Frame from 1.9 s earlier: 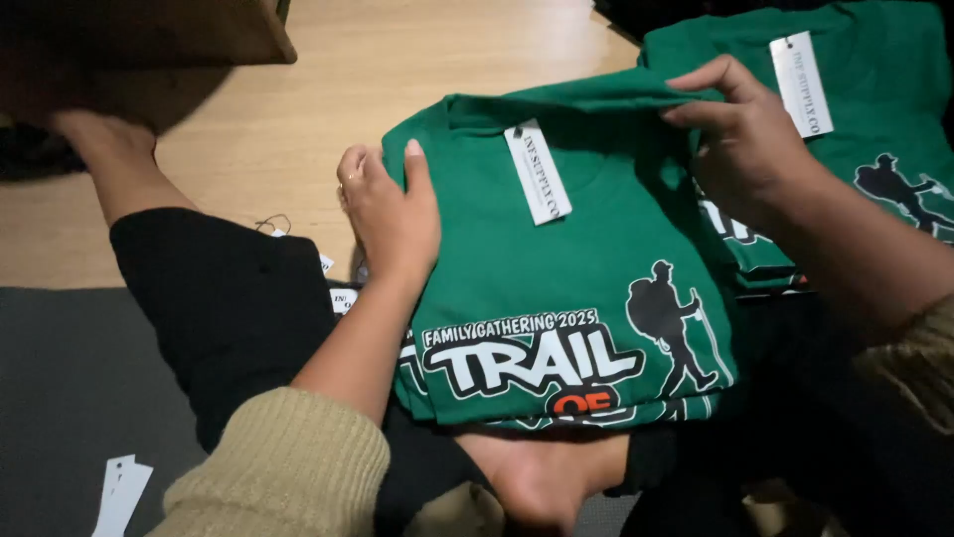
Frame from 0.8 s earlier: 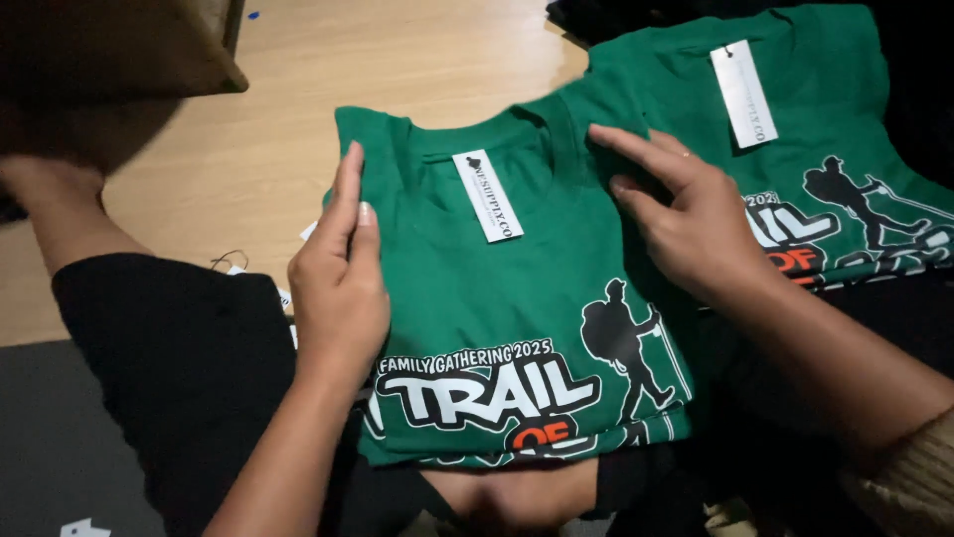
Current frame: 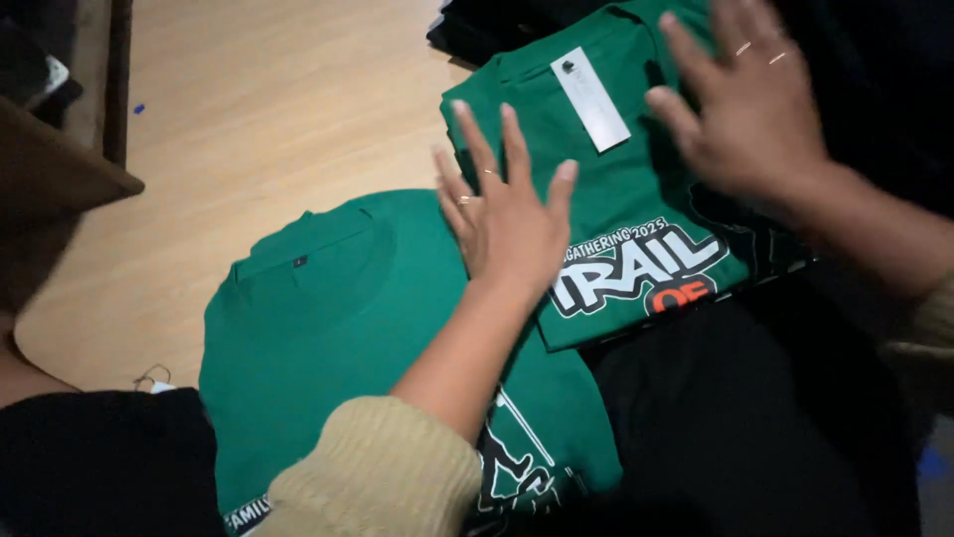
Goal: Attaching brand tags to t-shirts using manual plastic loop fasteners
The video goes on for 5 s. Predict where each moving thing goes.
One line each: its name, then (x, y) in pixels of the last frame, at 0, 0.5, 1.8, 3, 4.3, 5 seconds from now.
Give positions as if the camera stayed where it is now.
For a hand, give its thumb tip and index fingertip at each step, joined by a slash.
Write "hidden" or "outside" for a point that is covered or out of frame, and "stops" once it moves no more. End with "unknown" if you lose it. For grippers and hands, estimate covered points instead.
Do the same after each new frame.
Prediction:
green printed t-shirt: (626, 186) (615, 191) (641, 161) stops
white brand tag with black loop fastener: hidden hidden hidden (261, 402) (137, 441) (147, 428)
left hand: (568, 162)/(503, 107) (601, 221)/(526, 160) (346, 362)/(319, 306) (224, 393)/(223, 391) (313, 353)/(295, 340) (301, 312)/(248, 278)
right hand: (653, 95)/(669, 15) (633, 143)/(661, 78) (358, 366)/(353, 297) (344, 371)/(340, 302) (365, 363)/(352, 294) (328, 350)/(333, 334)

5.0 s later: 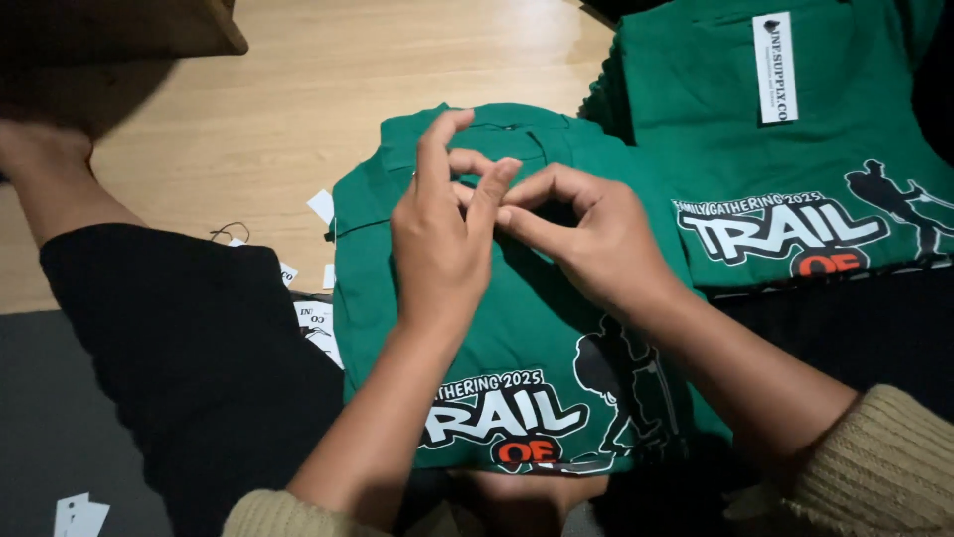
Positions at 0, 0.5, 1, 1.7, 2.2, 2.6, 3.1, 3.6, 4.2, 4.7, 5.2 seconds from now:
left hand: (511, 164)/(466, 117) (514, 168)/(514, 161) (524, 196)/(525, 191) (455, 172)/(450, 178) (441, 152)/(447, 162) (453, 166)/(455, 165) (457, 170)/(457, 164) (449, 163)/(458, 161) (451, 164)/(458, 162) (460, 165)/(463, 157) (453, 165)/(463, 166)
right hand: (497, 218)/(503, 205) (524, 180)/(515, 187) (546, 172)/(534, 181) (475, 164)/(476, 157) (463, 155)/(462, 157) (475, 173)/(476, 162) stops

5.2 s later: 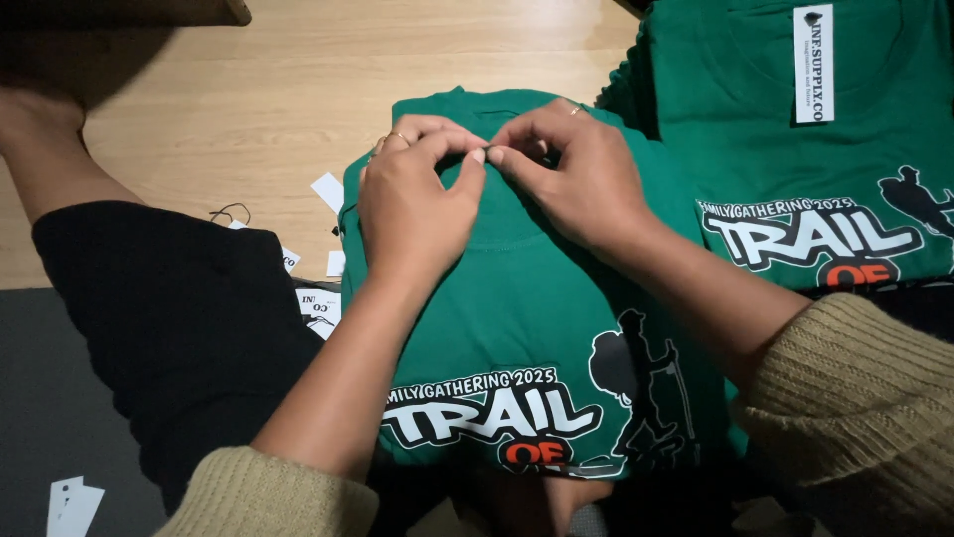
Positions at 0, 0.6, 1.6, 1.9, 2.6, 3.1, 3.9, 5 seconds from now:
white brand tag with black loop fastener: hidden hidden hidden hidden (326, 205) (455, 160) (509, 213) (499, 217)
left hand: (473, 153)/(483, 155) (474, 156)/(480, 145) (481, 153)/(476, 160) (499, 144)/(487, 155) (466, 130)/(456, 149) (428, 137)/(433, 144) (480, 167)/(486, 160) (542, 198)/(512, 195)
right hand: (494, 155)/(495, 150) (500, 149)/(505, 158) (491, 156)/(492, 150) (499, 138)/(507, 148) (603, 87)/(611, 82) (566, 120)/(566, 127) (543, 188)/(540, 181) (571, 226)/(587, 174)

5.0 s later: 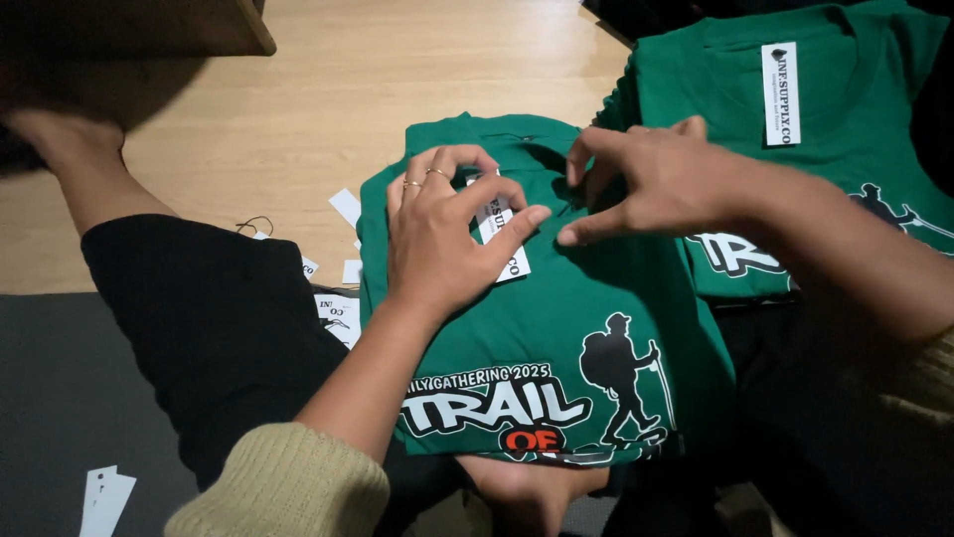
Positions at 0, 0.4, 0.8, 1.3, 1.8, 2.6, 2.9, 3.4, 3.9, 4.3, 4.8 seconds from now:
left hand: (538, 212)/(513, 209) (538, 217)/(512, 225) (445, 158)/(449, 147) (474, 181)/(472, 177) (466, 174)/(472, 163) (446, 147)/(456, 157) (450, 144)/(456, 142) (465, 129)/(462, 143) (494, 135)/(485, 143) (464, 139)/(473, 140) (434, 125)/(438, 173)
right hand: (565, 236)/(580, 191) (552, 273)/(587, 240) (514, 224)/(556, 221) (515, 188)/(525, 205) (531, 169)/(529, 214) (528, 146)/(531, 139) (520, 152)/(516, 137) (532, 137)/(529, 137) (528, 135)/(528, 141) (531, 131)/(534, 136) (544, 122)/(537, 149)

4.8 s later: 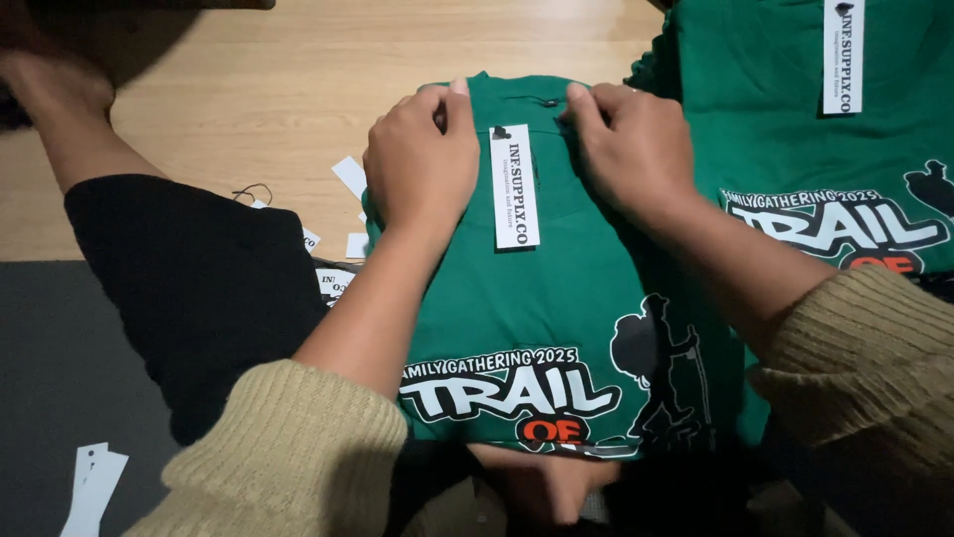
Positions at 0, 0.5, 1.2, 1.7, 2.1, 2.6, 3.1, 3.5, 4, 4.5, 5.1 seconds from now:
green printed t-shirt: (543, 274) (541, 286) (545, 281) (545, 279) (545, 277) (544, 272) (555, 272) (551, 235) (842, 168) (891, 152) (861, 147)
white brand tag with black loop fastener: (514, 186) (516, 189) (516, 186) (514, 191) (512, 188) (516, 192) (522, 180) (522, 128) (804, 69) (869, 60) (868, 50)
left hand: (452, 86)/(454, 141) (400, 193)/(354, 161) (408, 173)/(374, 153) (408, 152)/(362, 134) (405, 148)/(377, 108) (364, 127)/(388, 137) (392, 185)/(430, 135) (406, 178)/(423, 116) (649, 100)/(688, 25) (732, 111)/(748, 37) (791, 130)/(777, 55)
right hand: (575, 85)/(562, 118) (677, 191)/(697, 157) (672, 182)/(675, 167) (659, 146)/(681, 93) (642, 151)/(678, 130) (650, 103)/(658, 89) (691, 169)/(672, 125) (662, 172)/(653, 105) outside outside (839, 149)/(884, 96)

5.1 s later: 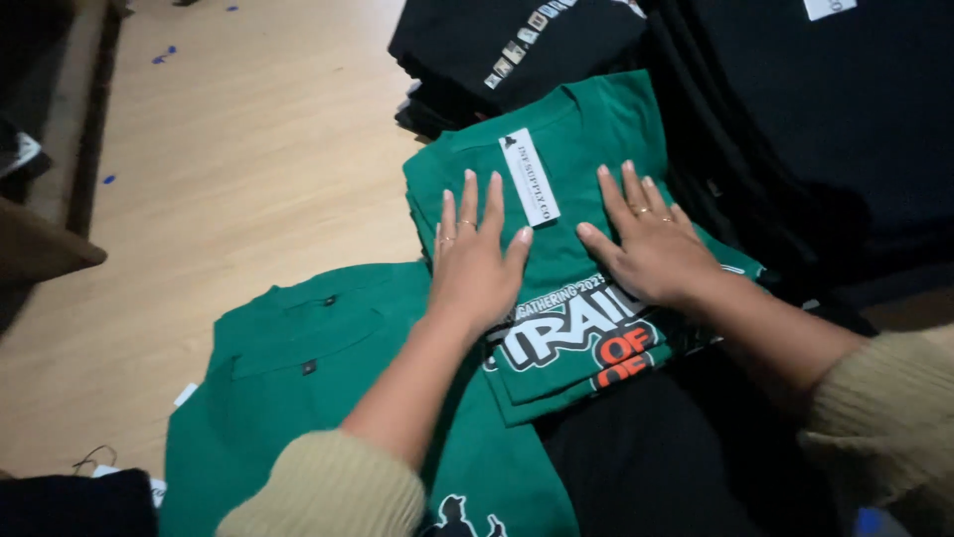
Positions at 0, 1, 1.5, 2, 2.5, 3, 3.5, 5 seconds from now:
green printed t-shirt: (566, 242) (547, 253) stops
white brand tag with black loop fastener: hidden hidden hidden hidden (150, 481) (117, 446) (190, 370) (306, 286)
left hand: (528, 233)/(495, 178) (264, 381)/(271, 367) (195, 523)/(201, 506) (192, 518)/(197, 497) (138, 476)/(141, 470) (173, 444)/(151, 448) (189, 373)/(203, 355) (284, 310)/(322, 327)
right hand: (580, 231)/(603, 174) (347, 373)/(339, 344) (348, 372)/(335, 344) (348, 373)/(337, 344) (344, 374)/(337, 342) (341, 374)/(334, 338) (346, 372)/(342, 341) (299, 338)/(298, 326)

